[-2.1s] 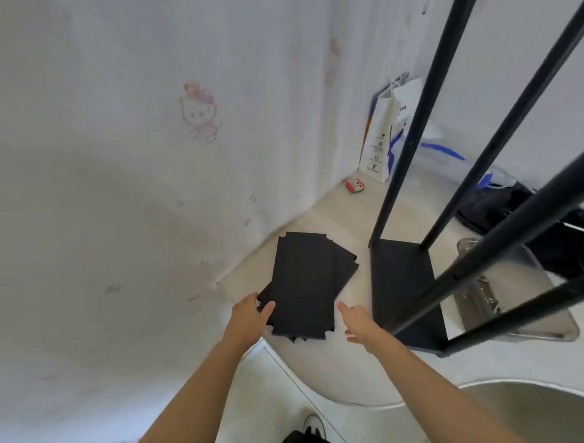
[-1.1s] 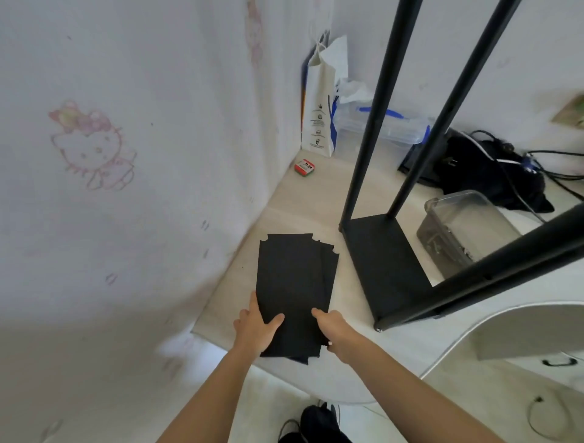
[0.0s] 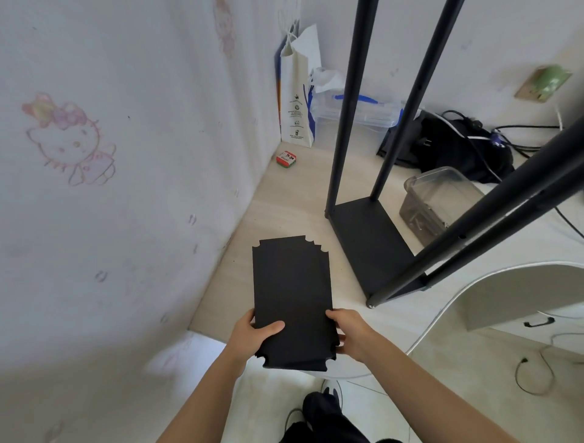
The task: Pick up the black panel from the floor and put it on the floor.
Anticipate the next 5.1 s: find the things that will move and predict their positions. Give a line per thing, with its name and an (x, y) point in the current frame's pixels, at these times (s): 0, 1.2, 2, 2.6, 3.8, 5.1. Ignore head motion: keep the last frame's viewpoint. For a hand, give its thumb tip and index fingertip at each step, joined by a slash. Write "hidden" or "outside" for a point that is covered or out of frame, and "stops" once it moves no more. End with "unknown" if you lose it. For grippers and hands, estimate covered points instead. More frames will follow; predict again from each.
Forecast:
stack of black panels: (293, 302) outside outside outside outside outside
left hand: (283, 323)/(271, 310) outside/(417, 433) outside outside outside outside
right hand: (328, 316)/(323, 317) outside outside outside outside outside

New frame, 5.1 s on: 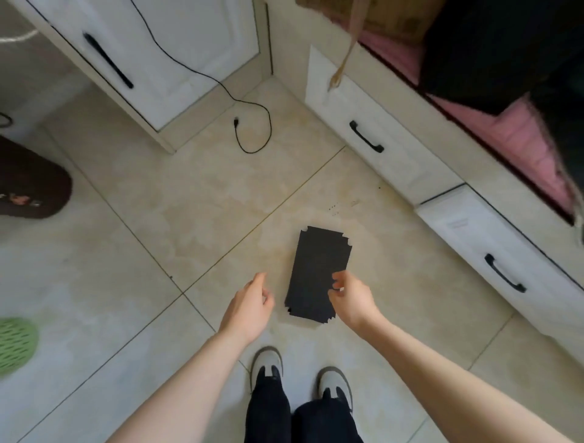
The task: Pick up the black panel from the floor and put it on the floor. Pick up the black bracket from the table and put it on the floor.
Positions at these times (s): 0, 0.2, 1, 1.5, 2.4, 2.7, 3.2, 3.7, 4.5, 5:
left hand: (268, 293)/(266, 269) (235, 321)/(236, 298) unknown
right hand: (336, 290)/(335, 276) (322, 293)/(316, 277) unknown

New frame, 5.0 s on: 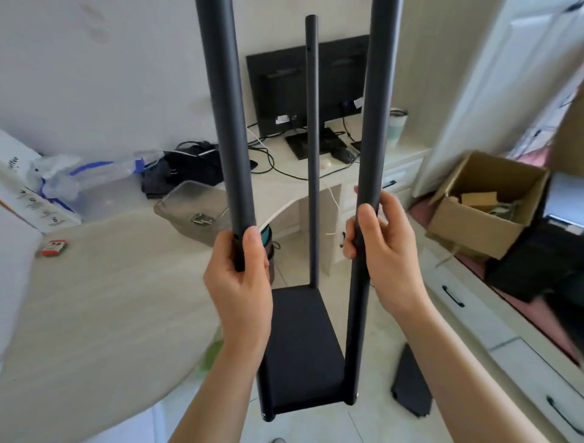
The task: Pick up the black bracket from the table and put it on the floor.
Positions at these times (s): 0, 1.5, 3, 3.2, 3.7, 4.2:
black four-post bracket: (303, 345) outside outside outside outside outside
left hand: (247, 229)/(259, 247) outside outside outside outside outside
right hand: (362, 206)/(353, 198) outside outside outside outside outside

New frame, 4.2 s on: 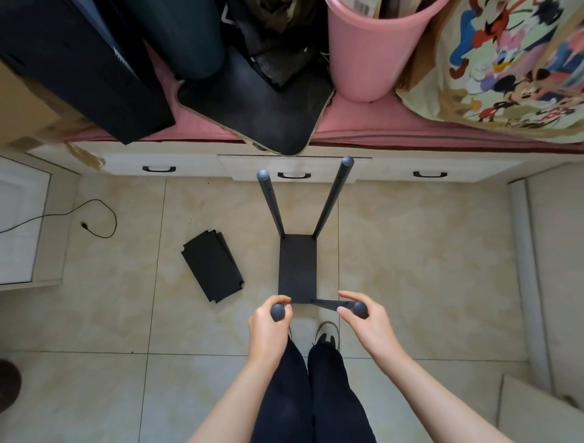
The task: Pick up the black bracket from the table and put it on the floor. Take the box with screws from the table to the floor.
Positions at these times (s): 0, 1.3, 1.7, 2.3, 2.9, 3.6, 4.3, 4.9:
black four-post bracket: (297, 268) (295, 250) stops
left hand: (285, 306)/(292, 303) (264, 364)/(264, 342) outside outside outside unknown
right hand: (340, 311)/(337, 296) (351, 332)/(347, 312) outside/(235, 412) outside outside outside outside outside

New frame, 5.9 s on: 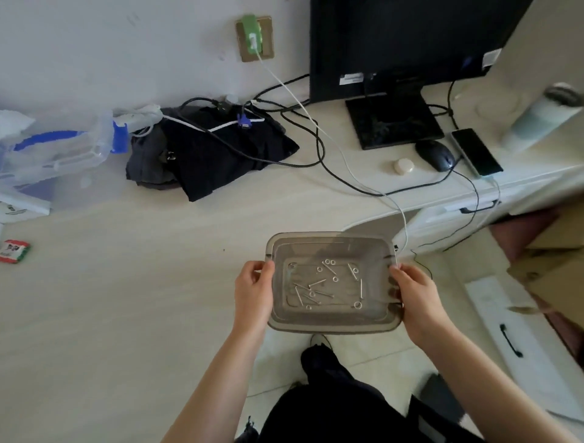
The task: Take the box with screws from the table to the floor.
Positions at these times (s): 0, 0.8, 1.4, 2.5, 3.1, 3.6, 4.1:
translucent gray box with screws: (333, 282) outside outside outside outside outside outside
left hand: (269, 258)/(273, 269) (413, 381)/(408, 393) outside outside outside outside outside
right hand: (390, 268)/(387, 270) outside outside unknown

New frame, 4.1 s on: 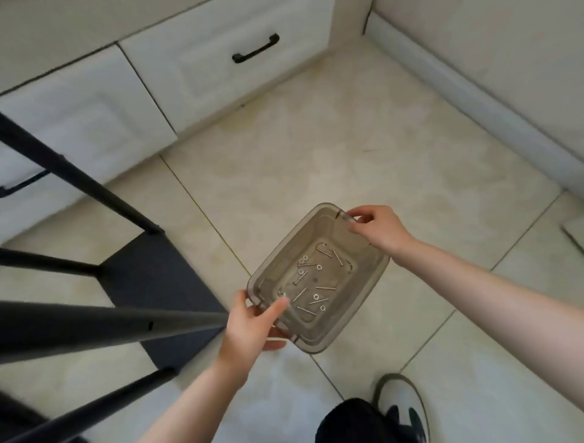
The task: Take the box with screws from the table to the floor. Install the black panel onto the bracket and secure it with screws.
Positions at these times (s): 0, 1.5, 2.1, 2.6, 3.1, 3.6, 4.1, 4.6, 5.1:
black four-post bracket: (160, 297) (160, 297) (160, 297) (160, 297) (160, 297) (160, 297) (137, 321) (76, 425) outside
translucent gray box with screws: (317, 277) (305, 252) (285, 208) stops
left hand: (286, 299)/(271, 296) (271, 279)/(277, 272) (263, 240)/(263, 229) (255, 250)/(245, 245) (231, 363)/(231, 342) outside outside outside outside
right hand: (348, 223)/(343, 216) (335, 263)/(330, 253) (323, 217)/(313, 200) (324, 211)/(330, 201) (312, 224)/(301, 209) (43, 360)/(42, 265) outside outside outside

